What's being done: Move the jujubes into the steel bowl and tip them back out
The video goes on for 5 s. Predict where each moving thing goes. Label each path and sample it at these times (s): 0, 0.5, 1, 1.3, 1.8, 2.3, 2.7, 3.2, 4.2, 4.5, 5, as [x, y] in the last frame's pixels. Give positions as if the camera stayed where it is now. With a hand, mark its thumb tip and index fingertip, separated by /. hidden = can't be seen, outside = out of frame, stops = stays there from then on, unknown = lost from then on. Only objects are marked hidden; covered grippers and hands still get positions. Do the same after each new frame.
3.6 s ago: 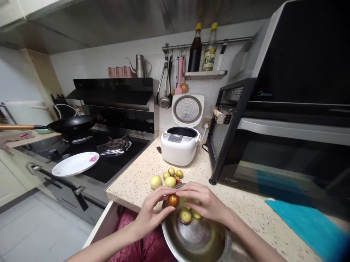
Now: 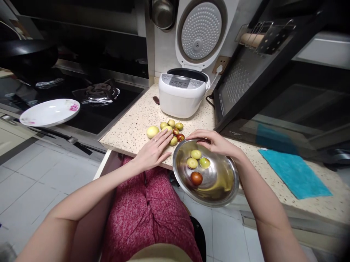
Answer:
steel bowl: [206, 172] [199, 176] [192, 175] [191, 176] [190, 177] [191, 177] [191, 177] [191, 177] [200, 175] stops
dark red jujube: [180, 138] [180, 138] [180, 138] [180, 138] [187, 136] [195, 129] [190, 149] [189, 152] [193, 149] stops
left hand: [173, 154]/[175, 135] [165, 180]/[182, 157] [162, 183]/[168, 166] [159, 183]/[175, 163] [158, 193]/[175, 163] [157, 192]/[175, 162] [158, 191]/[176, 163] [160, 190]/[176, 163] [169, 154]/[178, 138] [169, 155]/[178, 141] [170, 154]/[178, 144]
right hand: [196, 143]/[186, 141] [193, 141]/[184, 137] [193, 131]/[186, 129] [185, 139]/[177, 134] [189, 139]/[181, 137] [195, 135]/[191, 130] [192, 156]/[186, 152] [192, 158]/[190, 161] [195, 146]/[182, 140] stops

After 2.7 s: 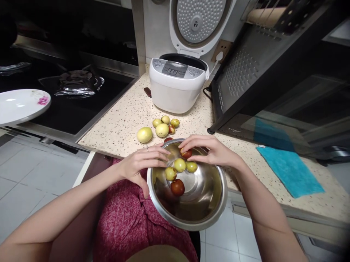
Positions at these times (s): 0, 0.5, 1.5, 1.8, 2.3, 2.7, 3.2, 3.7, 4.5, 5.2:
steel bowl: [187, 185] [187, 185] [197, 181] [198, 180] [198, 179] [199, 177] [188, 174] [185, 178] [185, 175] [182, 174]
red and green jujube: [168, 139] [168, 139] hidden hidden hidden [162, 147] [164, 155] [172, 158] [184, 157] [182, 169]
left hand: [149, 204]/[170, 168] [151, 203]/[170, 168] [162, 156]/[173, 139] [163, 157]/[172, 141] [163, 156]/[173, 144] [163, 154]/[169, 144] [165, 165]/[171, 150] [175, 175]/[177, 149] [156, 185]/[176, 168] [150, 178]/[169, 167]
right hand: [188, 161]/[182, 155] [188, 161]/[186, 165] [192, 146]/[177, 141] [189, 146]/[176, 141] [189, 146]/[177, 139] [189, 145]/[178, 138] [187, 141]/[178, 133] [177, 165]/[163, 159] [185, 167]/[177, 158] [185, 179]/[179, 171]

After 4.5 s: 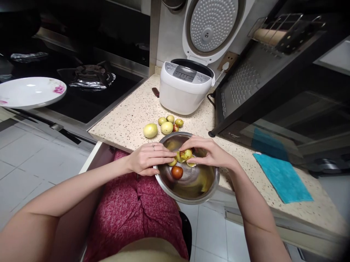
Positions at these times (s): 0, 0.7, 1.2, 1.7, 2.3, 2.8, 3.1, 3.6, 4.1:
steel bowl: [186, 169] [184, 168] [187, 166] [186, 169] [184, 160] [184, 163] [185, 169] stops
red and green jujube: [186, 154] [182, 165] [185, 168] [186, 173] stops
brown-speckled green jujube: [179, 123] [179, 123] [179, 123] [179, 123] [179, 123] [179, 123] [179, 123] [182, 123] [189, 140]
left hand: [160, 175]/[179, 162] [155, 168]/[172, 162] [158, 169]/[173, 162] [158, 166]/[172, 161] [155, 164]/[169, 158] [158, 164]/[172, 161] [158, 167]/[174, 160] stops
right hand: [187, 162]/[180, 153] [186, 173]/[181, 166] [185, 171]/[182, 163] [188, 146]/[187, 145] [189, 134]/[186, 125] [188, 132]/[186, 124] [182, 123]/[177, 118] [180, 127]/[178, 121] [191, 146]/[183, 138]

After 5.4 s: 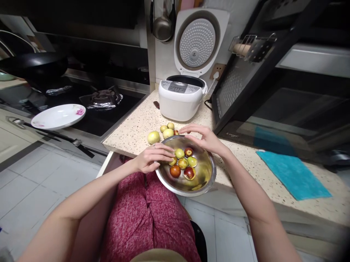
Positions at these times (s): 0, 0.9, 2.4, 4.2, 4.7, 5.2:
small red mottled jujube: [176, 132] [176, 132] [186, 141] [184, 153] stops
right hand: [185, 136]/[178, 134] [187, 133]/[183, 128] [183, 150]/[180, 141] unknown

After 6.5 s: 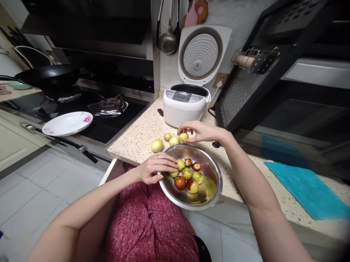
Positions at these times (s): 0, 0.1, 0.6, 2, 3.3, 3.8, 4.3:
small yellow jujube: [184, 137] [184, 145] [183, 155] [185, 159] stops
small yellow-green jujube: [168, 137] [168, 137] [168, 137] [169, 136] [193, 153] [195, 160] [194, 161]
right hand: [185, 142]/[179, 138] [187, 150]/[179, 147] [190, 155]/[183, 155] [181, 136]/[169, 135] [195, 158]/[191, 154] [196, 165]/[193, 160] [194, 164]/[189, 160]

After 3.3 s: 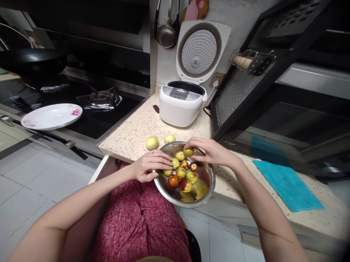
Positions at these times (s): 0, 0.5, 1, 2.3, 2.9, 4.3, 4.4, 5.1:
large pale green jujube: [152, 143] [152, 143] [152, 143] [153, 141] [167, 157] [191, 164] stops
left hand: [159, 177]/[174, 171] [158, 177]/[174, 171] [158, 178]/[175, 170] [157, 144]/[154, 131] [169, 166]/[172, 151] [162, 171]/[177, 159] [160, 172]/[177, 162] [161, 191]/[176, 172]
right hand: [190, 156]/[186, 152] [190, 163]/[188, 158] [189, 162]/[184, 158] [191, 149]/[185, 145] [191, 148]/[185, 147] [194, 173]/[185, 161] [194, 174]/[183, 161] [181, 138]/[178, 135]

